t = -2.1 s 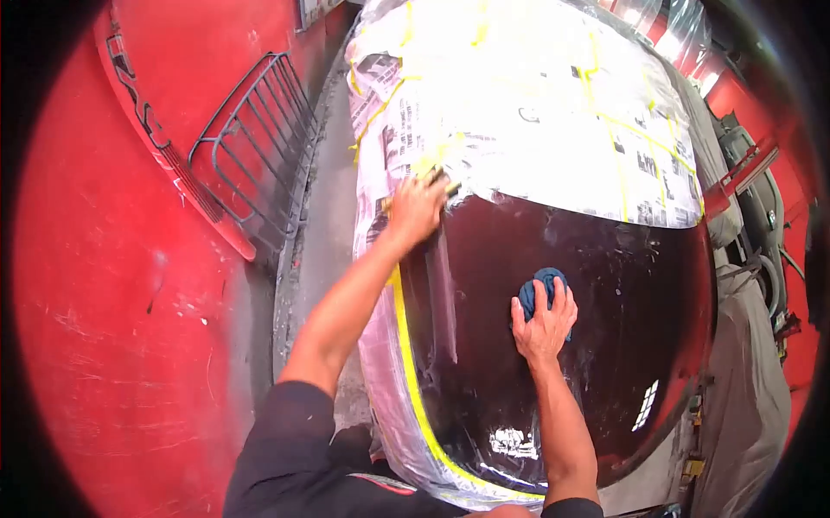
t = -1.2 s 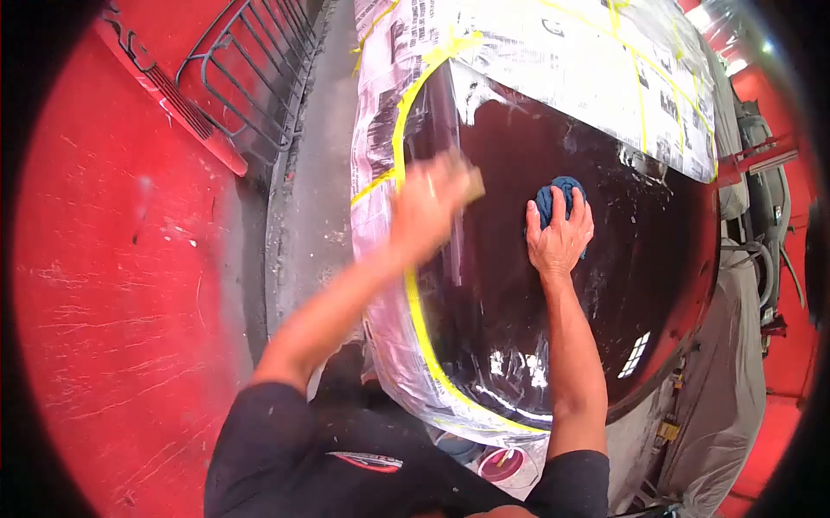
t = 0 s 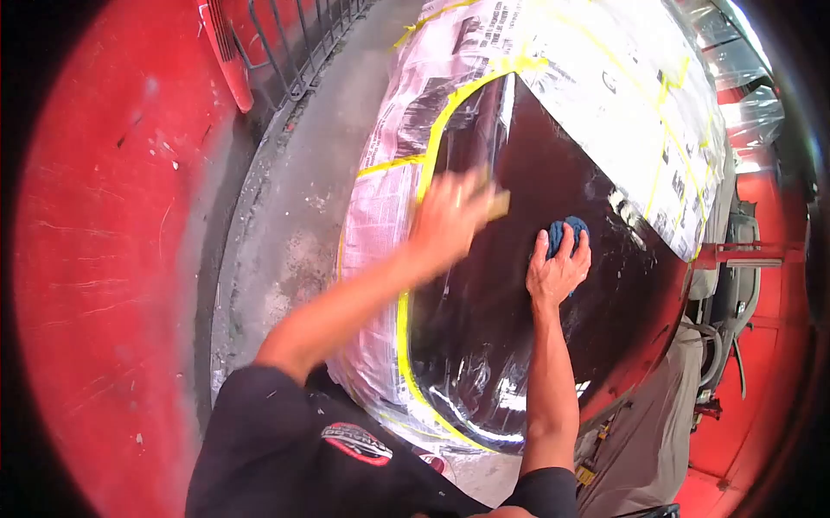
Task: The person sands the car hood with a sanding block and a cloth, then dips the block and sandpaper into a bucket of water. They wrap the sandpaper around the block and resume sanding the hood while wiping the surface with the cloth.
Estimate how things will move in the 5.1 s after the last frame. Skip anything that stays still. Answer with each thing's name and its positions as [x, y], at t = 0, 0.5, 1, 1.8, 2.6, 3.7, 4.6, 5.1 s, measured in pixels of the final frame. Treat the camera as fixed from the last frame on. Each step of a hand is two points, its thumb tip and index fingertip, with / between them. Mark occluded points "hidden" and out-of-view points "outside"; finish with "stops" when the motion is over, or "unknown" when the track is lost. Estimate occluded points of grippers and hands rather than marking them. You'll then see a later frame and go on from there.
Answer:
blue cloth: [565, 237] [566, 236] [567, 237] [559, 255] stops
dark gray sanding block: [480, 194] [474, 276] [497, 178] [477, 347] [460, 407] [478, 393] [473, 361] [520, 315]
yellow-backed sandpaper sheet: [492, 202] [483, 287] [511, 187] [472, 355] [458, 411] [475, 395] [466, 363] [515, 318]
left hand: [478, 215]/[497, 199] [469, 260]/[489, 241] [496, 206]/[512, 186] [488, 339]/[481, 318] [515, 179]/[507, 139] [509, 187]/[523, 163] [513, 186]/[526, 158] [505, 182]/[520, 162]
right hand: [543, 233]/[568, 223] [544, 232]/[569, 223] [544, 231]/[570, 222] [498, 353]/[505, 345] [450, 411]/[454, 401] [466, 401]/[476, 387] [461, 382]/[478, 369] [499, 329]/[523, 316]

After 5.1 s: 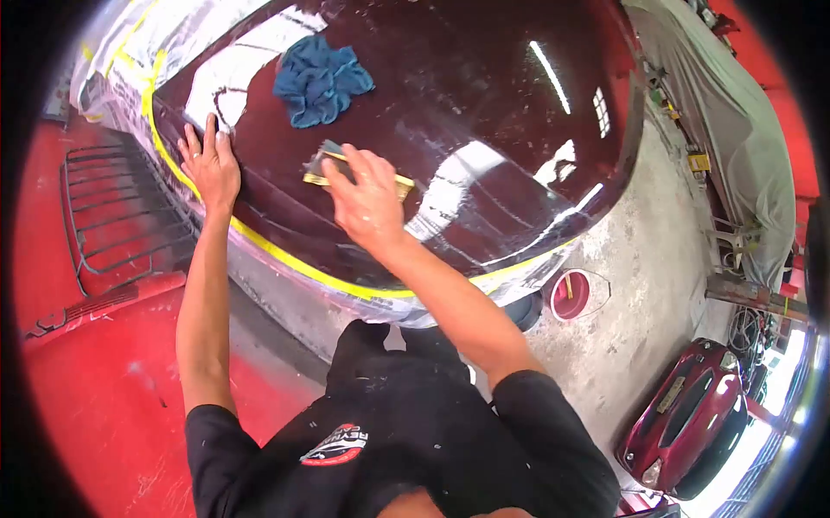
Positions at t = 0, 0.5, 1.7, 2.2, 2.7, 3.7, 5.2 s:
blue cloth: [319, 82] [319, 82] [281, 63] [198, 137] [188, 138] [183, 150] [182, 147]
dark gray sanding block: [340, 164] [519, 227] [354, 94] [225, 45] [186, 68] [194, 125] [348, 177]
yellow-backed sandpaper sheet: [340, 172] [515, 233] [355, 100] [226, 47] [187, 71] [195, 128] [351, 183]
left hand: [222, 131]/[211, 110] [472, 191]/[450, 150] [297, 91]/[270, 58] [212, 153]/[186, 157] [198, 155]/[173, 162] [191, 162]/[170, 175] [217, 131]/[172, 160]
right hand: [348, 193]/[336, 165] [518, 242]/[517, 224] [364, 118]/[351, 95] [231, 62]/[220, 48] [201, 83]/[187, 72] [202, 129]/[181, 122] [351, 181]/[323, 165]

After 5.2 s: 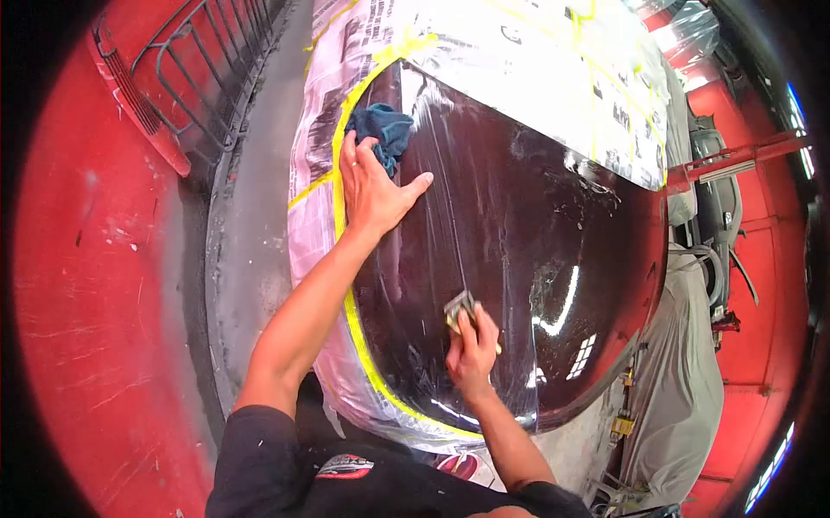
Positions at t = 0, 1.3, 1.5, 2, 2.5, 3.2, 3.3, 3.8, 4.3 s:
blue cloth: [381, 135] [416, 154] [435, 143] [509, 115] [563, 182] [422, 137] [420, 138] [423, 133] [416, 147]
dark gray sanding block: [462, 310] [481, 129] [476, 128] [514, 240] [514, 242] [606, 182] [610, 182] [563, 155] [598, 170]
yellow-backed sandpaper sheet: [459, 315] [479, 134] [476, 135] [508, 240] [508, 240] [605, 180] [610, 180] [562, 154] [599, 169]
left hand: [422, 171]/[369, 135] [424, 174]/[403, 158] [430, 151]/[431, 118] [510, 133]/[521, 113] [548, 189]/[565, 180] [397, 153]/[431, 135] [399, 152]/[427, 138] [411, 137]/[427, 138] [405, 152]/[414, 151]
right hand: [455, 310]/[459, 287] [466, 136]/[475, 123] [466, 133]/[474, 126] [495, 237]/[515, 225] [495, 242]/[516, 231] [599, 176]/[604, 178] [605, 175]/[610, 179] [559, 153]/[568, 152] [598, 166]/[606, 167]

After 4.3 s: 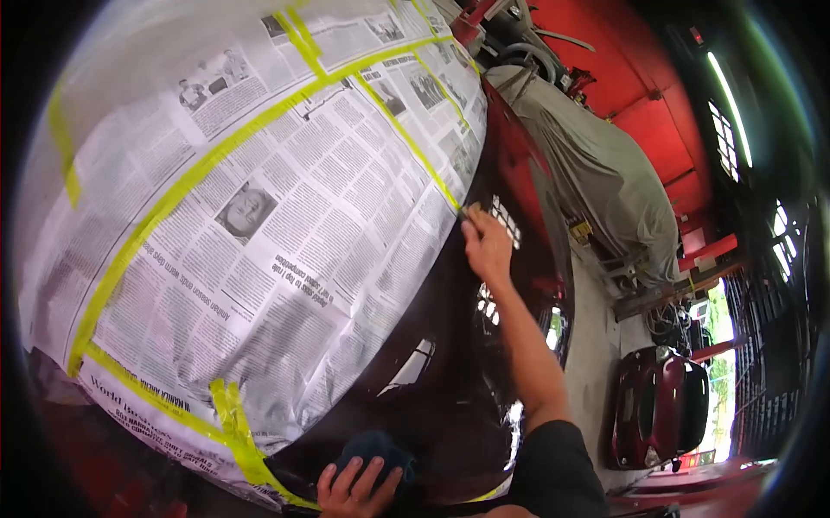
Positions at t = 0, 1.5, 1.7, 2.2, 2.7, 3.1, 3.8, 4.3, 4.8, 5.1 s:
dark gray sanding block: [472, 215] [467, 221] [423, 309] [464, 243] [463, 229] [454, 235] [458, 245] [437, 280] [432, 287] [481, 176]
yellow-backed sandpaper sheet: [472, 212] [467, 217] [421, 308] [463, 240] [463, 227] [452, 233] [455, 242] [435, 279] [429, 287] [481, 173]
right hand: [470, 212]/[474, 198] [454, 228]/[459, 220] [421, 312]/[428, 288] [450, 252]/[457, 241] [450, 240]/[459, 229] [441, 247]/[448, 232] [447, 257]/[448, 240] [437, 291]/[438, 273] [434, 294]/[434, 274] [477, 177]/[482, 170]

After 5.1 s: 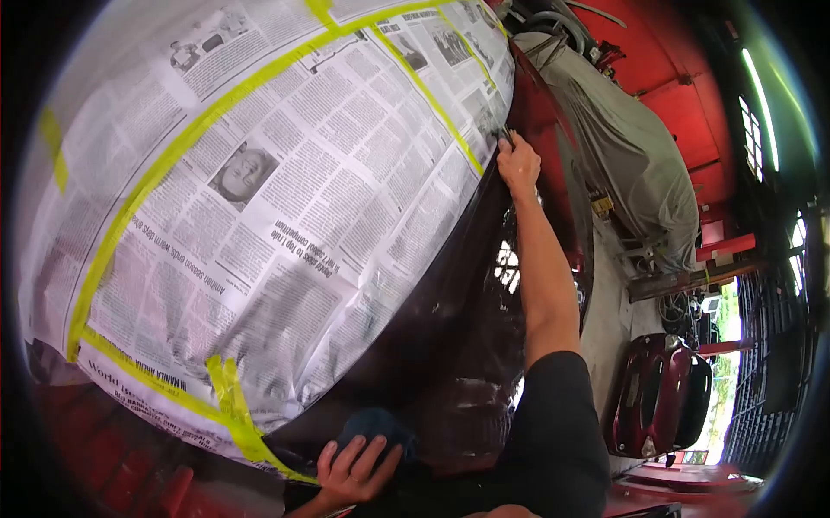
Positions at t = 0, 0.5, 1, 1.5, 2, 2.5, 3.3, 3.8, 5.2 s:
blue cloth: [375, 438] [360, 453] [349, 462] stops
dark gray sanding block: [507, 140] [359, 374] [376, 366] [437, 296] [353, 385] [388, 328] [367, 384] [415, 336] [435, 269]
yellow-backed sandpaper sheet: [507, 137] [326, 415] [330, 418] [402, 335] [303, 433] [346, 373] [337, 428] [394, 369] [406, 296]
left hand: [388, 456]/[394, 447] [381, 478]/[389, 472] [357, 483]/[359, 483] [357, 485]/[358, 486] [359, 483]/[361, 483] stops
right hand: [504, 141]/[509, 134] [357, 384]/[354, 365] [379, 371]/[381, 350] [411, 315]/[423, 297] [352, 379]/[355, 357] [385, 335]/[388, 313] [372, 375]/[378, 354] [416, 341]/[425, 318] [420, 285]/[426, 264]

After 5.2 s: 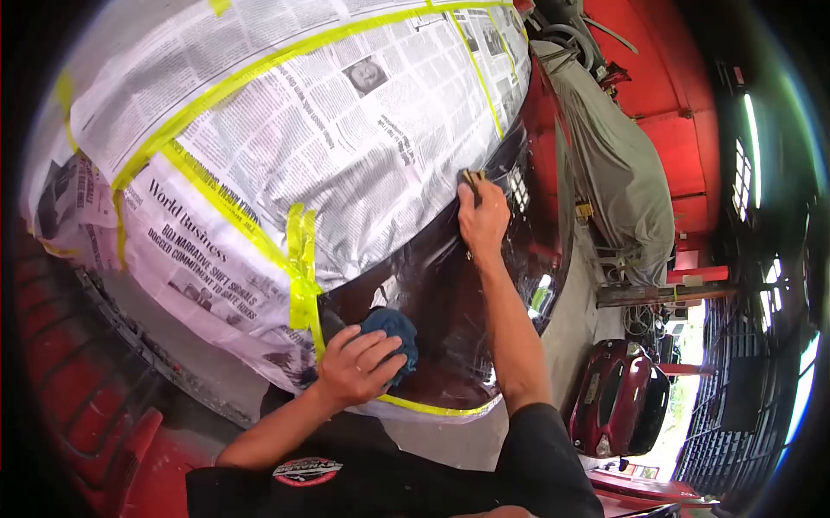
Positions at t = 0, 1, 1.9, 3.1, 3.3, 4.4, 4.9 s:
blue cloth: [388, 339] [389, 343] [385, 346] [381, 349] [384, 345] [508, 315] [498, 338]
dark gray sanding block: [473, 185] [543, 236] [529, 246] [491, 174] [434, 256] [560, 268] [538, 306]
yellow-backed sandpaper sheet: [472, 180] [547, 240] [535, 241] [540, 239] [540, 239] [547, 269] [515, 309]
left hand: [389, 363]/[401, 357] [386, 367]/[401, 354] [396, 375]/[388, 357] [387, 367]/[388, 359] [396, 376]/[390, 356] [510, 353]/[514, 313] [506, 302]/[500, 288]
right hand: [461, 195]/[466, 182] [536, 225]/[545, 224] [528, 255]/[537, 240] [498, 183]/[497, 170] [444, 270]/[441, 246] [546, 267]/[554, 252] [526, 312]/[523, 282]

